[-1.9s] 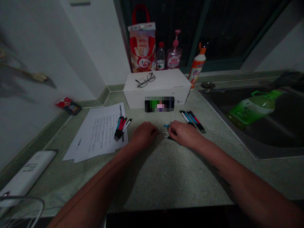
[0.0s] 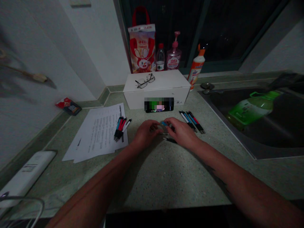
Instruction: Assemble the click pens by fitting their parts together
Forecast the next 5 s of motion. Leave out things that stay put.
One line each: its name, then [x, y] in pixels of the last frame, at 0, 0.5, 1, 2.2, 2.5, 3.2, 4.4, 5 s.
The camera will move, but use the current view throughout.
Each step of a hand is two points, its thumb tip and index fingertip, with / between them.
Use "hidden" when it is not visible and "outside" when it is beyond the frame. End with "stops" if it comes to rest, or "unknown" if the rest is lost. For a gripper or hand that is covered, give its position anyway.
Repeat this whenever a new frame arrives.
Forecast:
blue click pen barrel: [165, 124] [172, 118] [168, 121] [170, 118] [169, 121] [164, 128] stops
black pen grip section: [171, 141] [171, 141] [171, 141] [153, 121] [155, 123] [157, 127] stops
thin pen refill: [162, 133] [161, 122] [162, 123] [164, 119] [165, 121] hidden hidden hidden
left hand: [159, 130]/[159, 126] [151, 124]/[153, 127] [152, 125]/[154, 128] [149, 122]/[151, 122] [152, 124]/[155, 124] [156, 129]/[159, 127] stops
right hand: [167, 127]/[163, 123] [176, 119]/[171, 118] [174, 123]/[165, 122] [177, 121]/[169, 119] [176, 123]/[167, 122] [167, 129]/[160, 127] stops

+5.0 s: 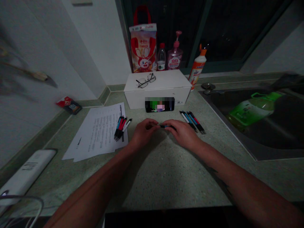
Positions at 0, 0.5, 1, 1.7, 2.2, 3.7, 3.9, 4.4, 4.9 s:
blue click pen barrel: [165, 126] [165, 127] [172, 123] [169, 122] [171, 125] [199, 111] hidden hidden hidden
black pen grip section: [159, 125] [158, 126] [163, 127] [161, 126] [164, 131] hidden hidden hidden hidden
white click pen barrel: [128, 124] [128, 124] [128, 124] [128, 124] [128, 124] [128, 124] [128, 124] [136, 123] [154, 131]
left hand: [157, 127]/[157, 127] [157, 128]/[158, 128] [161, 131]/[159, 130] [160, 129]/[158, 129] [164, 134]/[161, 134] [153, 127]/[153, 126] [144, 123]/[144, 121] [132, 124]/[134, 123] [152, 133]/[151, 131]
right hand: [166, 128]/[161, 126] [166, 129]/[161, 126] [174, 114]/[176, 111] [173, 114]/[175, 102] [172, 115]/[175, 103] [196, 115]/[200, 106] [195, 118]/[198, 112] [187, 116]/[189, 111] [165, 130]/[164, 129]

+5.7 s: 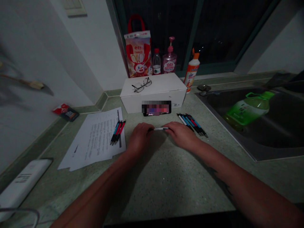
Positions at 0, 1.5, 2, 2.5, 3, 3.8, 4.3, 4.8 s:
white click pen barrel: [160, 129] [159, 132] [163, 132] [163, 128] [165, 133] [163, 131] [165, 128] [163, 129]
black pen grip section: [152, 130] [152, 133] [156, 133] [151, 133] [145, 131] [152, 134] [147, 131] [152, 134]
thin pen refill: hidden hidden hidden [158, 130] [153, 126] [158, 132] [159, 136] [161, 140]
left hand: [151, 132]/[154, 131] [155, 132]/[157, 136] [155, 129]/[154, 141] [154, 133]/[157, 132] [148, 129]/[150, 131] [155, 134]/[158, 132] [150, 131]/[152, 132] [156, 134]/[157, 126]
right hand: [165, 131]/[161, 130] [162, 133]/[159, 135] [162, 134]/[160, 134] [166, 129]/[161, 129] [170, 132]/[162, 133] [164, 132]/[164, 133] [173, 127]/[172, 130] [164, 136]/[162, 134]

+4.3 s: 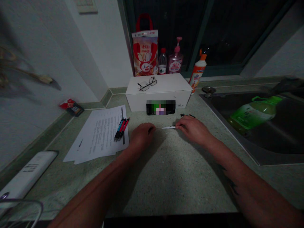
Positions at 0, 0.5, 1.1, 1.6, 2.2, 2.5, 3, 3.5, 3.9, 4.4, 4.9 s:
black pen grip section: [151, 130] [156, 132] [164, 128] [166, 129] [167, 129] [169, 128] [164, 141] [168, 130] stops
left hand: [153, 130]/[155, 130] [160, 133]/[161, 125] [157, 128]/[158, 127] [159, 130]/[160, 129] [160, 131]/[161, 130] [159, 129]/[159, 129] [152, 131]/[154, 132] [160, 132]/[161, 131] stops
right hand: [177, 127]/[175, 130] [167, 135]/[166, 133] [169, 126]/[169, 132] [165, 132]/[165, 130] [164, 131]/[163, 130] [167, 130]/[165, 129] [165, 142]/[162, 141] [167, 132]/[163, 130] [166, 132]/[165, 130] [165, 133]/[164, 129] [166, 132]/[164, 132]

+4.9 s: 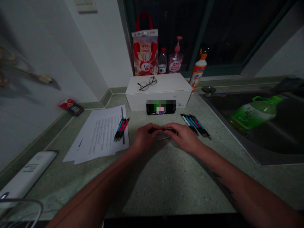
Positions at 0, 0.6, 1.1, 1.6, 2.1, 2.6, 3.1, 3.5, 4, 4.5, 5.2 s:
white click pen barrel: [167, 128] [167, 128] [167, 128] [167, 128] [167, 128] [168, 129] [167, 133] [167, 132] [171, 123] [167, 129] [167, 121]
black pen grip section: [166, 130] [172, 147] [171, 148] [171, 148] [171, 148] [171, 148] [171, 148] [171, 148] [171, 148] [171, 148] [165, 135]
thin pen refill: [164, 139] [164, 137] [164, 136] [164, 135] [164, 137] [167, 137] [167, 137] [167, 137] [166, 135] [161, 129] [161, 122]
left hand: [160, 131]/[161, 131] [166, 147]/[167, 147] [156, 134]/[158, 136] [155, 134]/[157, 137] [159, 136]/[160, 137] [164, 135]/[165, 136] [159, 133]/[161, 135] [159, 131]/[160, 132] [156, 133]/[158, 134] [154, 129]/[156, 132] [162, 136]/[164, 136]
right hand: [166, 132]/[164, 132] [171, 136]/[170, 138] [172, 135]/[173, 138] [173, 135]/[173, 137] [169, 136]/[169, 138] [171, 131]/[169, 129] [170, 132]/[169, 133] [169, 132]/[167, 132] [173, 124]/[170, 125] [170, 131]/[165, 130] [178, 128]/[165, 121]

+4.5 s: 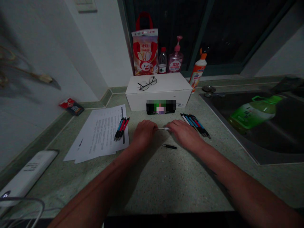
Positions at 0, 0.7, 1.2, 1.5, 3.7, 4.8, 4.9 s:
white click pen barrel: [167, 129] [167, 121] [167, 121] [165, 127] stops
black pen grip section: [171, 147] [165, 135] [154, 122] [158, 127] [158, 128] [159, 125] [159, 126]
thin pen refill: [161, 129] [161, 122] [162, 122] hidden hidden hidden hidden
left hand: [154, 129]/[156, 131] [162, 135]/[164, 135] [150, 124]/[153, 123] [156, 128]/[159, 128] [160, 128]/[160, 127] [155, 126]/[155, 125] [156, 126]/[156, 126]
right hand: [170, 130]/[165, 129] [178, 128]/[165, 121] [178, 126]/[166, 121] [170, 129]/[162, 126] unknown

